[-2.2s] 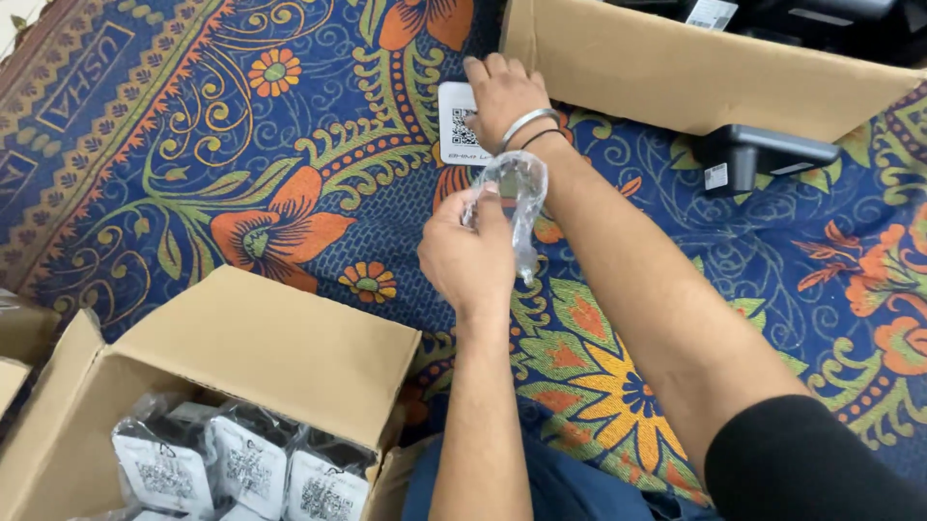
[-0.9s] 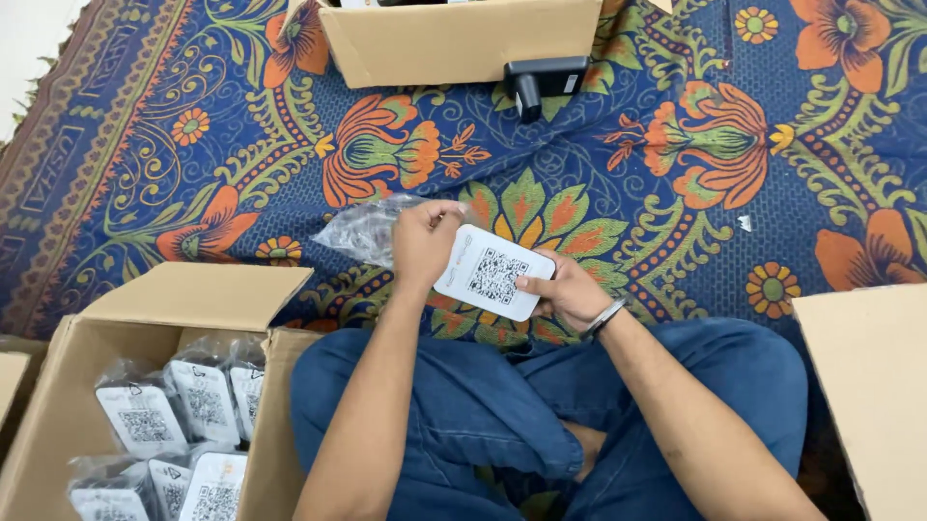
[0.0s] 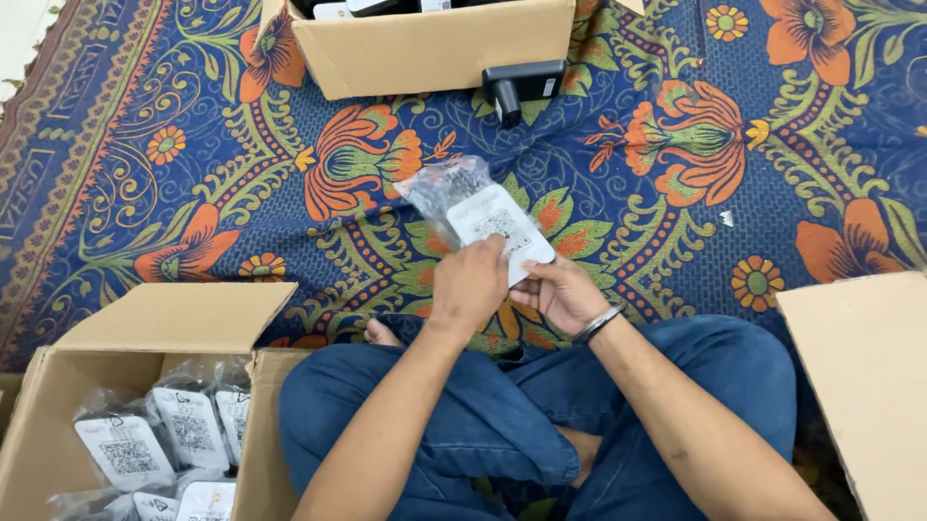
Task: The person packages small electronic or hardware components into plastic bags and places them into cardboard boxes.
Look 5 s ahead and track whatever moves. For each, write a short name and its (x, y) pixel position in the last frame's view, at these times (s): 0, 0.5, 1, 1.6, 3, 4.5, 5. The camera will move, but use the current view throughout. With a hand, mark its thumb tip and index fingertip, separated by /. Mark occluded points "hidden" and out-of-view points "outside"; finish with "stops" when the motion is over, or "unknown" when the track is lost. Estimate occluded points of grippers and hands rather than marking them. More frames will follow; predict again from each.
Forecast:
black stand device with white QR code face: (500, 232) (502, 222) (497, 216) (440, 193) (487, 236) outside outside
clear plastic bag: (461, 203) (489, 217) (507, 229) (459, 214) (489, 228) outside outside
left hand: (507, 256)/(502, 245) (557, 278)/(566, 266) (507, 233)/(513, 246) (447, 210)/(456, 215) (473, 246)/(486, 239) outside outside
right hand: (532, 260)/(520, 250) (538, 260)/(524, 250) (542, 249)/(527, 232) (599, 236)/(599, 233) (509, 285)/(510, 256) outside outside

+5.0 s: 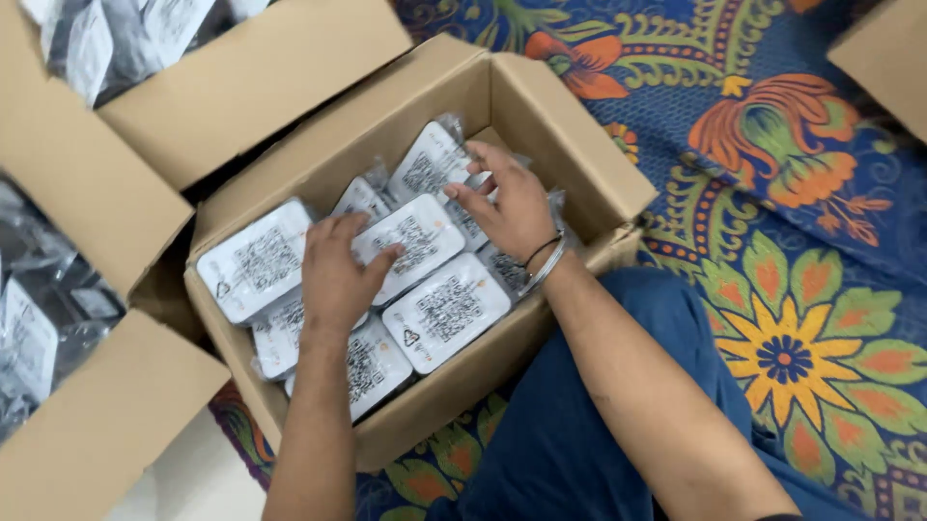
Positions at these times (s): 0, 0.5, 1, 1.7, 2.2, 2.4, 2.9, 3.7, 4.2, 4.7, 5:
black stand device with white QR code face: (407, 247) (566, 346) stops
clear plastic bag: (407, 247) (564, 344) stops
clear plastic bag: hidden hidden hidden outside outside outside (895, 488) (894, 467) outside (906, 293) (858, 296)
left hand: (397, 253)/(368, 220) outside outside outside outside outside (909, 445)/(920, 449) (926, 448)/outside outside outside/(923, 306) outside/(903, 311)
right hand: (446, 198)/(466, 150) outside outside outside outside outside outside (919, 495)/(917, 482) outside outside outside

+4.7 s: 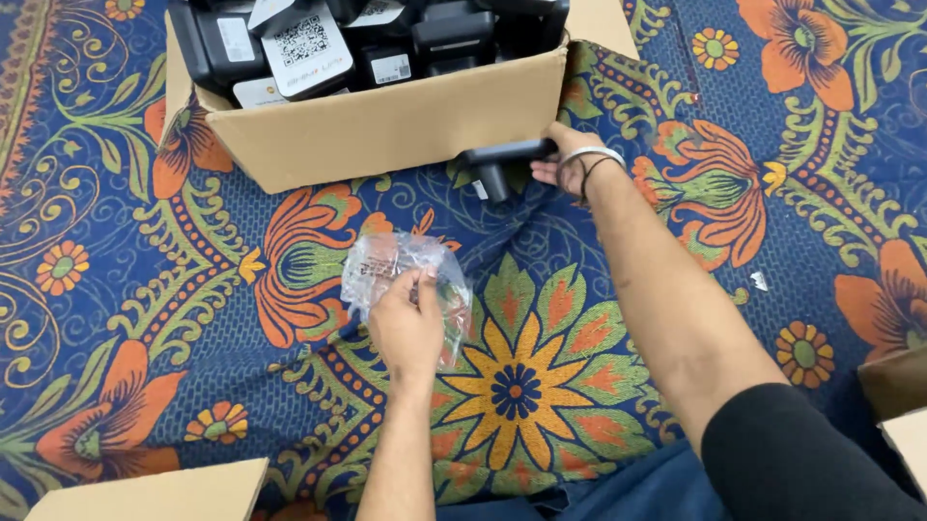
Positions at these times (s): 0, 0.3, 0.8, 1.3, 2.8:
black stand device with white QR code face: (504, 159) (534, 247) (512, 432) (506, 454) (481, 394)
clear plastic bag: (406, 287) (389, 324) (382, 372) (362, 444) (497, 400)
left hand: (430, 269)/(429, 275) (441, 292)/(424, 292) (452, 374)/(463, 370) (442, 390)/(447, 375) (501, 413)/(507, 397)
right hand: (539, 127)/(541, 142) (580, 260)/(559, 246) (562, 457)/(528, 434) (552, 461)/(542, 425) (516, 438)/(501, 425)

